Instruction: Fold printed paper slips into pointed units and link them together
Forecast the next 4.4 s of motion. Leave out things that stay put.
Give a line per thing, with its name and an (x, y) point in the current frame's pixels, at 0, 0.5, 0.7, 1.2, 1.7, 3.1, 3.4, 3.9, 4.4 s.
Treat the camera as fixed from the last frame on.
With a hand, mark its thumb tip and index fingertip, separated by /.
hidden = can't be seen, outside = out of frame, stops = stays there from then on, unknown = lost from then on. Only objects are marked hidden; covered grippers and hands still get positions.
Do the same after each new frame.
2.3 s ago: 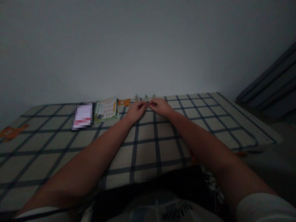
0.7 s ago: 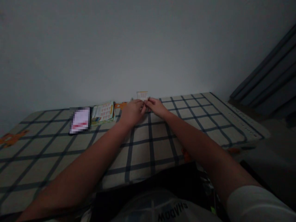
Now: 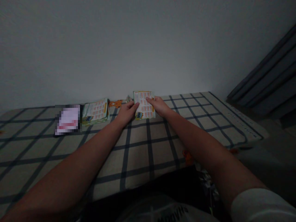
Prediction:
green and white printed paper slip: (144, 105) (134, 100) (137, 97) (137, 99) (138, 99) (141, 105) (141, 109) (142, 106) (141, 104)
left hand: (141, 103)/(141, 105) (131, 99)/(132, 98) (132, 98)/(134, 98) (138, 100)/(137, 100) (138, 101)/(137, 99) (141, 107)/(140, 105) (140, 105)/(139, 106) (140, 104)/(139, 106) (139, 103)/(137, 105)

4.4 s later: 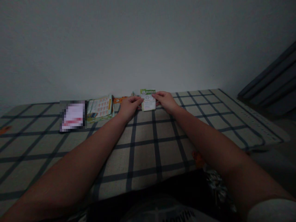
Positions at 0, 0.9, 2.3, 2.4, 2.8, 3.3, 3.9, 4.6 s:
green and white printed paper slip: (148, 101) (149, 101) (147, 97) (147, 97) (146, 96) (144, 94) (144, 94) (146, 100)

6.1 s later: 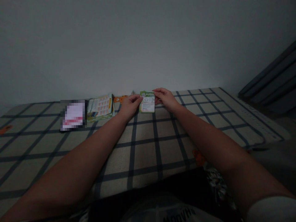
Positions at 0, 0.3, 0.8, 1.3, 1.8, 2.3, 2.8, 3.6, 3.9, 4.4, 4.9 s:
green and white printed paper slip: (148, 102) (149, 102) (148, 100) (147, 98) (142, 96) (146, 95) (146, 98) (149, 107) (147, 102) stops
left hand: (144, 98)/(144, 99) (146, 100)/(146, 100) (144, 98)/(144, 99) (143, 98)/(143, 99) (140, 95)/(139, 95) (141, 94)/(143, 95) (146, 100)/(144, 100) (149, 104)/(146, 104) (146, 99)/(144, 100) stops
right hand: (152, 93)/(153, 93) (153, 92)/(154, 92) (152, 94)/(154, 93) (151, 96)/(152, 95) (150, 100)/(149, 94) (149, 96)/(152, 98) (149, 96)/(150, 95) (147, 100)/(149, 101) (148, 96)/(148, 98) (148, 97)/(149, 98) (148, 96)/(150, 99)

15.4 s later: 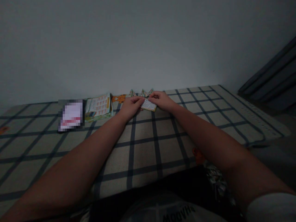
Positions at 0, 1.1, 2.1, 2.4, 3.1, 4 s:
green and white printed paper slip: (148, 105) (146, 98) stops
left hand: (146, 99)/(146, 102) (143, 96)/(142, 96) (143, 97)/(144, 93) (141, 94)/(146, 96) (145, 98)/(144, 94) (140, 90)/(143, 97)
right hand: (148, 100)/(150, 100) (149, 97)/(149, 97) (151, 98)/(148, 92) (152, 97)/(150, 95) (148, 94)/(147, 95) (147, 96)/(150, 98)

